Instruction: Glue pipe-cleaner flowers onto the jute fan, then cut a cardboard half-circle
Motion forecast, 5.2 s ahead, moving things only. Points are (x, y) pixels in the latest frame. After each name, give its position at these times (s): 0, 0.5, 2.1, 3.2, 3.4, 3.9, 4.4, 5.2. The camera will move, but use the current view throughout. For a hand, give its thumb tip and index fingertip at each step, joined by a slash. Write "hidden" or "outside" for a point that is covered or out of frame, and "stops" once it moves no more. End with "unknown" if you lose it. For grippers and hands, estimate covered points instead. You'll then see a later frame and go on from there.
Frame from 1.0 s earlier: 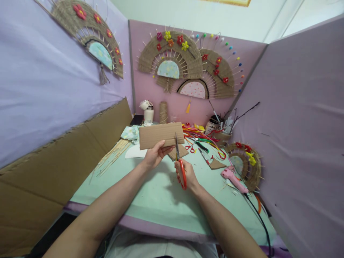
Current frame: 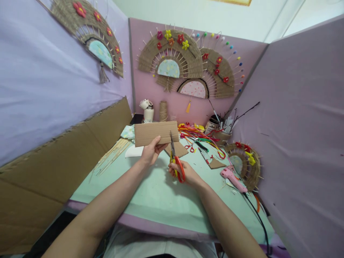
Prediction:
red and yellow scissors: (175, 159) (175, 159) (179, 162) (167, 117) (165, 109) (171, 149) (167, 156) (168, 155)
cardboard piece for half-circle: (156, 133) (155, 133) (161, 137) (154, 101) (152, 93) (157, 128) (151, 134) (153, 134)
left hand: (160, 136)/(160, 134) (161, 136)/(159, 134) (166, 140)/(165, 139) (154, 139)/(155, 138) (156, 140)/(156, 139) (157, 135)/(159, 138) (157, 134)/(155, 135) (159, 136)/(157, 135)

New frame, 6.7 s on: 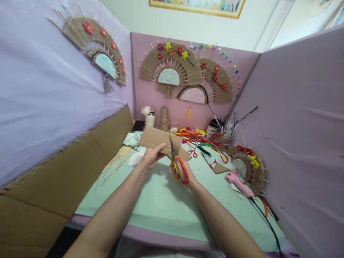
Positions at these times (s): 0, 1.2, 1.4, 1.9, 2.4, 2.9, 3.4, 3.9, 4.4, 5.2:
cardboard piece for half-circle: (159, 140) (160, 143) (160, 143) (161, 144) (161, 143) (159, 143) (160, 144) (160, 144) (158, 144) (161, 148)

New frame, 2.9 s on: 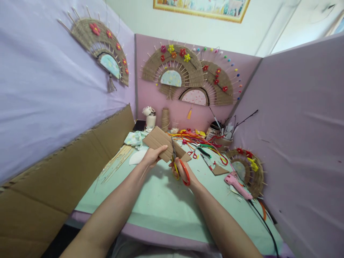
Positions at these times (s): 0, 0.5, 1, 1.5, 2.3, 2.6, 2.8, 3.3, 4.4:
cardboard piece for half-circle: (160, 143) (161, 144) (160, 144) (159, 144) (162, 148) (162, 148) (161, 149) (161, 149) (162, 152)
right hand: (176, 156)/(170, 166) (175, 157)/(171, 167) (175, 158)/(175, 169) (171, 160)/(172, 169) (174, 158)/(172, 169) (174, 159)/(174, 171) (174, 159)/(176, 172) (174, 159)/(172, 169) (174, 161)/(177, 172)

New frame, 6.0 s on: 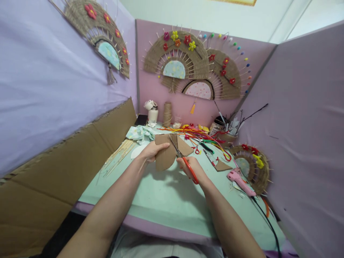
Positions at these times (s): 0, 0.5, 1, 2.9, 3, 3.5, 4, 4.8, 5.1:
cardboard piece for half-circle: (165, 152) (163, 151) (161, 151) (164, 156) (166, 156) (165, 157) (164, 158) (166, 161) (165, 161)
left hand: (171, 144)/(170, 142) (169, 143)/(168, 141) (167, 141)/(166, 139) (172, 146)/(172, 147) (173, 147)/(173, 147) (173, 146)/(173, 147) (172, 147)/(172, 148) (175, 149)/(175, 153) (174, 150)/(175, 154)
right hand: (176, 159)/(181, 168) (178, 158)/(176, 170) (177, 154)/(174, 165) (181, 160)/(181, 167) (181, 162)/(182, 168) (182, 168)/(182, 166) (182, 164)/(185, 170) (182, 166)/(186, 170) (183, 166)/(185, 171)

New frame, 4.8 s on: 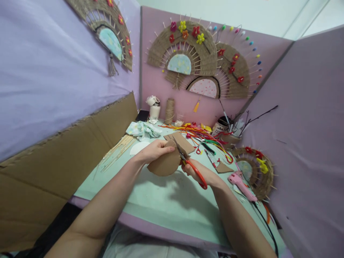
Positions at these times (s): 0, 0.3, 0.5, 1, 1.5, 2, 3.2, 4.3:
red and yellow scissors: (188, 162) (188, 162) (188, 162) (188, 162) (186, 163) (183, 162) (185, 164) (190, 153)
cardboard piece for half-circle: (166, 160) (165, 160) (165, 161) (163, 159) (162, 160) (162, 160) (162, 164) (171, 150)
left hand: (176, 148)/(176, 152) (175, 149)/(176, 153) (175, 149)/(176, 153) (173, 146)/(171, 151) (173, 146)/(172, 152) (172, 145)/(171, 150) (173, 150)/(175, 155) (165, 136)/(165, 136)
right hand: (183, 166)/(186, 171) (183, 166)/(185, 171) (183, 166)/(185, 173) (181, 163)/(186, 170) (180, 166)/(181, 170) (185, 160)/(177, 170) (179, 168)/(182, 173) (178, 159)/(184, 157)

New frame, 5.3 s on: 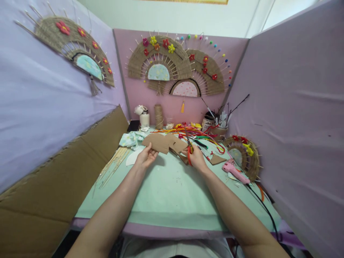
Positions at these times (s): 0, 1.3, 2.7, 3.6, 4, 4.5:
red and yellow scissors: (189, 150) (191, 150) (184, 152) (173, 161) stops
cardboard piece for half-circle: (156, 143) (158, 141) (158, 147) (149, 146) stops
cardboard offcut: (180, 147) (188, 142) (199, 152) stops
left hand: (152, 143)/(152, 140) (153, 142)/(153, 141) (170, 151)/(167, 150) (161, 145)/(159, 143) stops
right hand: (182, 151)/(187, 150) (184, 147)/(188, 148) (177, 152)/(179, 154) (167, 167)/(171, 163) (167, 167)/(172, 164) (167, 165)/(174, 167)

